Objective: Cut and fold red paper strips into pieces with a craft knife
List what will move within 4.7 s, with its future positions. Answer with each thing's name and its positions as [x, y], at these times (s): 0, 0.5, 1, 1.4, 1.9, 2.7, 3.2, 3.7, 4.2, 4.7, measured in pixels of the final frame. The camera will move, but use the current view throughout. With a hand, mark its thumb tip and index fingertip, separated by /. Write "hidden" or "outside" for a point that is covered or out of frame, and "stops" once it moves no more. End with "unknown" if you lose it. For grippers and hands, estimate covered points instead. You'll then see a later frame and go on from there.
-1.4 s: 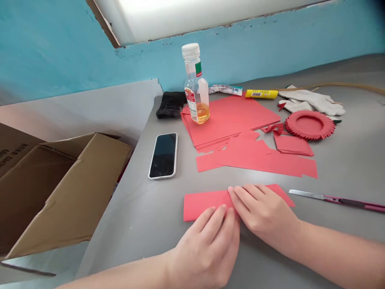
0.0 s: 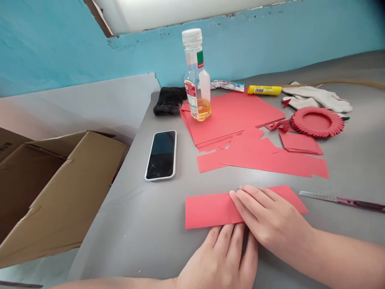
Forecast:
left hand: [252, 257]/[251, 231] [225, 204]/[227, 192] [232, 235]/[222, 194] [194, 223]/[193, 196] outside/[247, 219] outside/[253, 241] outside/[252, 238] [255, 282]/[241, 227] [216, 249]/[204, 192] [236, 267]/[223, 200]
right hand: [247, 206]/[234, 198] [247, 204]/[235, 200] [248, 208]/[233, 196] [253, 212]/[233, 196] [250, 213]/[234, 196] [255, 212]/[233, 195] [252, 213]/[230, 196] [247, 215]/[228, 200] [243, 227]/[228, 199] [243, 226]/[228, 200]

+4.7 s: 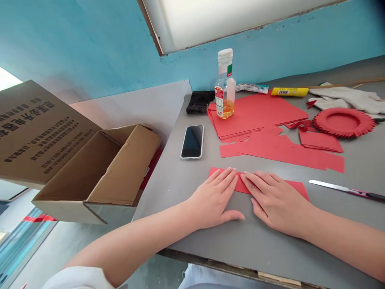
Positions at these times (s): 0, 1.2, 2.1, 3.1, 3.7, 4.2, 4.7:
left hand: [244, 220]/[238, 178] [246, 226]/[242, 178] [237, 190]/[246, 179] [250, 243]/[248, 188] [247, 247]/[256, 191] [247, 245]/[258, 194] [224, 227]/[238, 191]
right hand: [252, 197]/[242, 179] [268, 195]/[256, 178] [266, 190]/[257, 185] [267, 195]/[251, 184] [265, 198]/[248, 183] [289, 197]/[273, 181] [307, 195]/[294, 177]

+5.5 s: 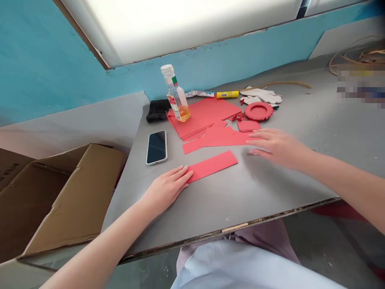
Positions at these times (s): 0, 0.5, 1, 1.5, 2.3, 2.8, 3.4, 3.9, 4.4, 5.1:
folded red paper strip: [208, 168] [190, 142] [205, 167] [208, 167] [212, 168] [212, 168] [212, 168] [214, 168] [210, 169] [217, 169]
pink craft knife: [287, 151] [288, 148] [264, 191] [259, 193] [273, 160] stops
left hand: [186, 185]/[192, 174] [178, 168]/[187, 161] [200, 174]/[202, 164] [216, 180]/[214, 159] [223, 211]/[216, 185] [219, 208]/[214, 186] [219, 209]/[214, 186] [225, 197]/[217, 165] [191, 187]/[180, 166] [223, 199]/[224, 170]
right hand: [254, 151]/[248, 146] [290, 155]/[291, 151] [277, 192]/[264, 188] [275, 195]/[254, 191] [223, 174]/[215, 168] [225, 172]/[218, 171] [226, 174]/[217, 174] [223, 178]/[217, 174] [224, 176]/[217, 173] [261, 184]/[249, 175]

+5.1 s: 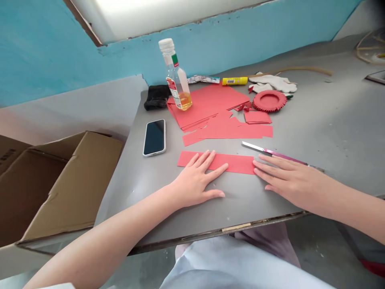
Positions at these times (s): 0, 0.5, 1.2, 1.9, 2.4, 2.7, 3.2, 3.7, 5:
folded red paper strip: [220, 163] [212, 158] [213, 163] [213, 163] [214, 164] [214, 164] [215, 164] [214, 163] [224, 161]
pink craft knife: [283, 157] [289, 152] [285, 166] [258, 155] [246, 154] [242, 152] [222, 147] [201, 142] [257, 116]
left hand: [224, 196]/[227, 165] [241, 168]/[240, 158] [246, 202]/[247, 174] [251, 220]/[249, 176] [253, 220]/[250, 175] [253, 219]/[249, 174] [254, 218]/[249, 174] [253, 218]/[250, 174] [233, 175]/[232, 152]
right hand: [267, 182]/[254, 171] [292, 156]/[281, 152] [294, 165]/[274, 166] [264, 156]/[250, 157] [256, 153]/[243, 154] [249, 152]/[238, 153] [226, 147]/[217, 150] [203, 142]/[196, 145] [263, 120]/[251, 116]

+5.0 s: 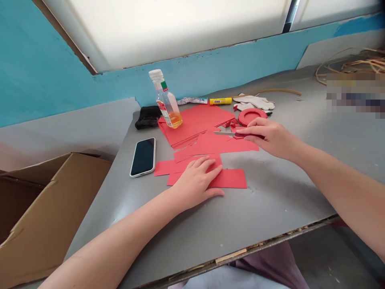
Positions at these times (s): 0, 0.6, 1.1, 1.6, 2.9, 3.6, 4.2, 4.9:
folded red paper strip: [215, 178] [209, 145] [202, 149] [201, 164] hidden [200, 175] stops
pink craft knife: [242, 132] [255, 126] [240, 157] [237, 171] [253, 175] [251, 185] [240, 180] [228, 176]
flat red paper strip: [180, 166] [189, 163] stops
left hand: [225, 193]/[223, 167] [198, 147]/[202, 154] [188, 144]/[183, 145] [191, 150]/[200, 145] unknown
right hand: [247, 136]/[236, 133] [244, 129]/[239, 134] [229, 173]/[234, 177] [232, 176]/[226, 172] [260, 175]/[258, 176] [261, 187]/[264, 190] unknown

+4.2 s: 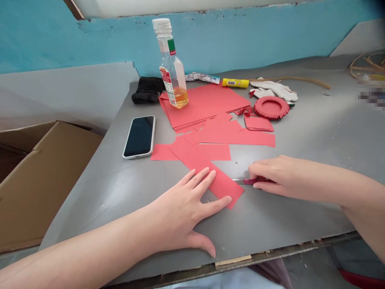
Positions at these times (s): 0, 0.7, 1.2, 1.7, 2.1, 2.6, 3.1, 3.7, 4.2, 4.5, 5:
folded red paper strip: [205, 169] [205, 169] [204, 169] [204, 169] [205, 170] [204, 169] [203, 170] [226, 154] [206, 159] [210, 158] [215, 156]
pink craft knife: [253, 180] [239, 173] [227, 164] [216, 159] [203, 151] [194, 145] [200, 137] [300, 158] [317, 156] stops
jagged red paper scrap: [226, 134] [226, 134] [226, 134] [226, 134] [226, 134] [226, 134] [226, 134] [226, 134] [216, 133] [222, 132] [224, 124]
flat red paper strip: [192, 152] [192, 152] [192, 152] [192, 152] [192, 152] [192, 152] [192, 152] [187, 152] [199, 162] [201, 165] [206, 169]
left hand: [219, 260]/[232, 198] [218, 260]/[231, 199] [219, 261]/[232, 199] [220, 263]/[232, 198] [219, 264]/[232, 199] [219, 264]/[232, 199] [224, 265]/[234, 197] [244, 176]/[237, 141] [204, 176]/[203, 140] [205, 175]/[205, 144] [205, 177]/[207, 145]

